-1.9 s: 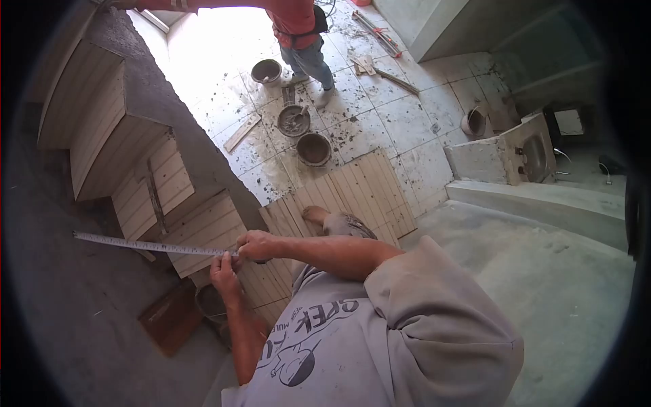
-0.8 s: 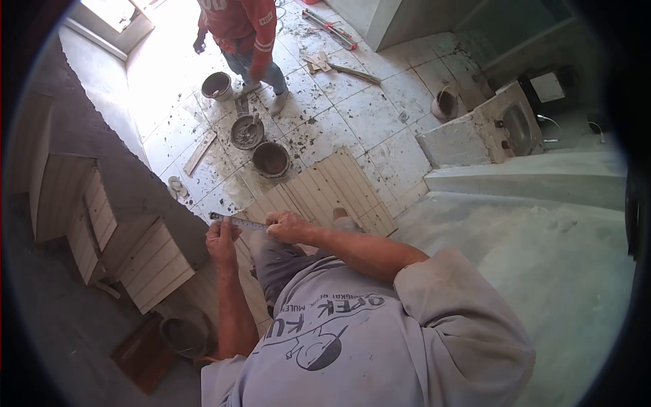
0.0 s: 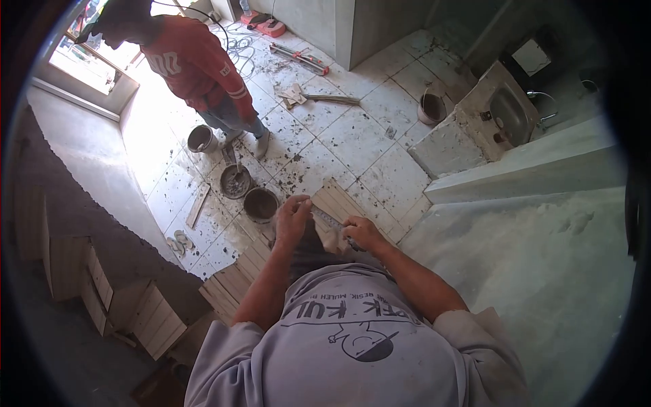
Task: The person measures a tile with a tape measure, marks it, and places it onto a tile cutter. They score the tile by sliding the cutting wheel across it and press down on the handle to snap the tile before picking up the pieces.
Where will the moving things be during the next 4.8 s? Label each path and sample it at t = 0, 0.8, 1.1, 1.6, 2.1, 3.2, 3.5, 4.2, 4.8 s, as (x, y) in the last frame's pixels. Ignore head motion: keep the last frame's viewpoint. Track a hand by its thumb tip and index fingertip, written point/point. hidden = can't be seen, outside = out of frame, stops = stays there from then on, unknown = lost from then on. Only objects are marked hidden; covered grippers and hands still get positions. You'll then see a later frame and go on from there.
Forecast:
tape measure: (353, 240) (358, 155) (363, 137) (373, 103) (329, 61) (268, 21) (254, 29) (218, 33) (264, 46)
left hand: (308, 202)/(308, 200) (319, 134)/(322, 139) (329, 120)/(331, 125) (353, 90)/(354, 95) (318, 53)/(322, 61) (268, 15)/(270, 22) (253, 25)/(257, 30) (216, 29)/(219, 34) (264, 45)/(267, 47)
right hand: (345, 232)/(343, 230) (351, 152)/(349, 154) (356, 134)/(355, 136) (367, 100)/(366, 102) (323, 56)/(324, 58) (268, 19)/(269, 21) (260, 23)/(261, 25) (253, 26)/(256, 28) (286, 46)/(290, 44)

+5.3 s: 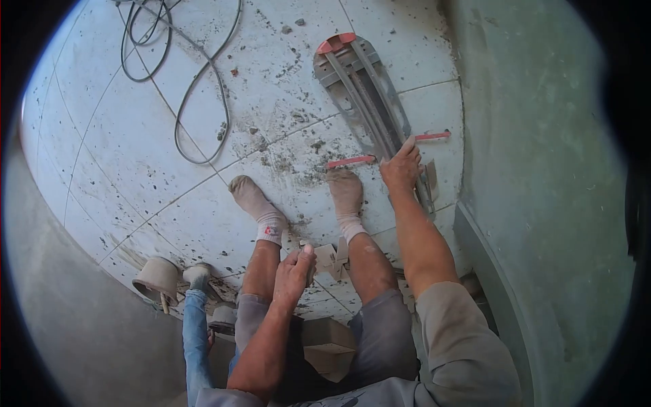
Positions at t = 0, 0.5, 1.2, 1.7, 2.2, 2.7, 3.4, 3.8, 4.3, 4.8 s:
tape measure: (307, 268) (277, 296) (226, 351) (143, 368) (72, 365) hidden hidden hidden hidden hidden
red and grey manual tile cutter: (381, 127) (394, 158) (307, 282) (304, 273) (68, 260) hidden hidden hidden hidden hidden
left hand: (306, 248)/(313, 261) (261, 272)/(283, 278) (202, 332)/(230, 336) (129, 369)/(157, 364) unknown
right hand: (384, 159)/(414, 137) (418, 192)/(427, 155) (330, 347)/(319, 339) outside/(247, 387) unknown

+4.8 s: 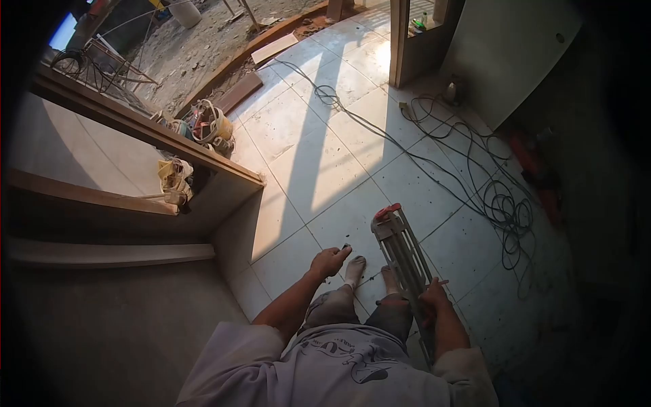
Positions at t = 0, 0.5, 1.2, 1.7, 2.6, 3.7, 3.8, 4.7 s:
tape measure: (342, 254) (344, 266) (376, 294) (386, 294) (389, 293) (392, 292) (391, 291) (405, 327)
red and grey manual tile cutter: (410, 280) (401, 289) (410, 289) stops
left hand: (348, 249)/(340, 263) (351, 256)/(343, 268) (376, 288)/(370, 295) (384, 289)/(379, 297) (387, 288)/(382, 297) (390, 287)/(384, 296) (390, 286)/(384, 295) (391, 280)/(384, 283)
right hand: (420, 302)/(432, 287) (406, 303)/(417, 297) (409, 298)/(418, 300) (409, 293)/(417, 296) (395, 275)/(403, 268) (416, 306)/(423, 305) (415, 304)/(423, 303) (407, 321)/(409, 326)

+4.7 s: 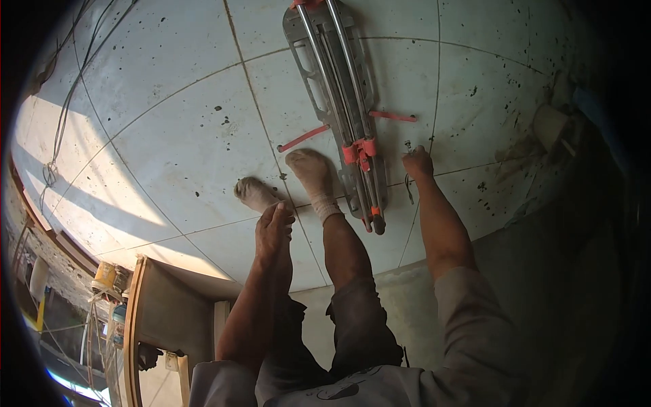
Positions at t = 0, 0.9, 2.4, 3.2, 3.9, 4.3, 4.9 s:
tape measure: (412, 163) (405, 180) hidden hidden hidden hidden hidden
left hand: (282, 204)/(288, 204) (209, 316)/(230, 321) (82, 333)/(86, 331) unknown
right hand: (402, 154)/(414, 152) (365, 215)/(371, 207) unknown

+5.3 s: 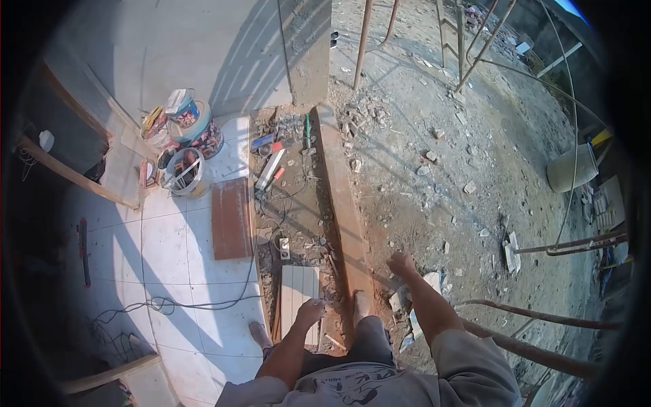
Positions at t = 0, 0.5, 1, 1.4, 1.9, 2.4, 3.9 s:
stack of beige striped tiles: (300, 300) (300, 300) (300, 300) (297, 301) (305, 305) (305, 304) (310, 311)
left hand: (323, 301)/(322, 305) (273, 321)/(276, 327) (255, 322)/(253, 321) (255, 328)/(253, 328) (281, 344)/(288, 344) (280, 346)/(286, 345) (254, 322)/(254, 321)
right hand: (388, 262)/(391, 261) (324, 305)/(329, 303) (294, 273)/(301, 267) (291, 273)/(299, 271) (293, 275)/(300, 270) (293, 274)/(300, 271) (305, 273)/(321, 273)

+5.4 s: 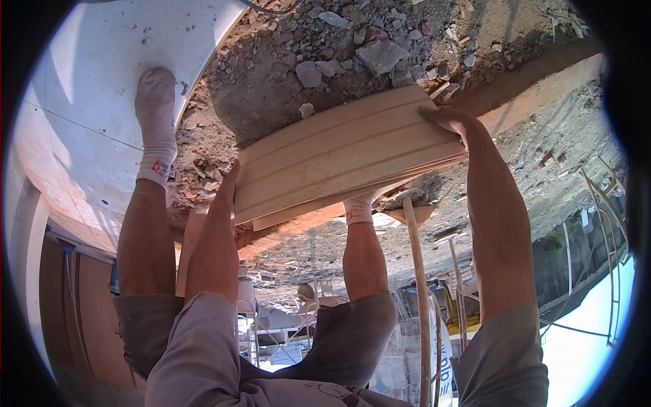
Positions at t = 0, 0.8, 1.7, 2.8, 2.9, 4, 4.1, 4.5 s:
stack of beige striped tiles: (346, 156) (341, 153) (374, 308) hidden hidden hidden hidden hidden
left hand: (238, 161)/(252, 169) (246, 165)/(248, 176) (217, 277)/(196, 250) unknown
right hand: (419, 106)/(430, 116) (411, 101)/(424, 110) (490, 305)/(475, 293) unknown

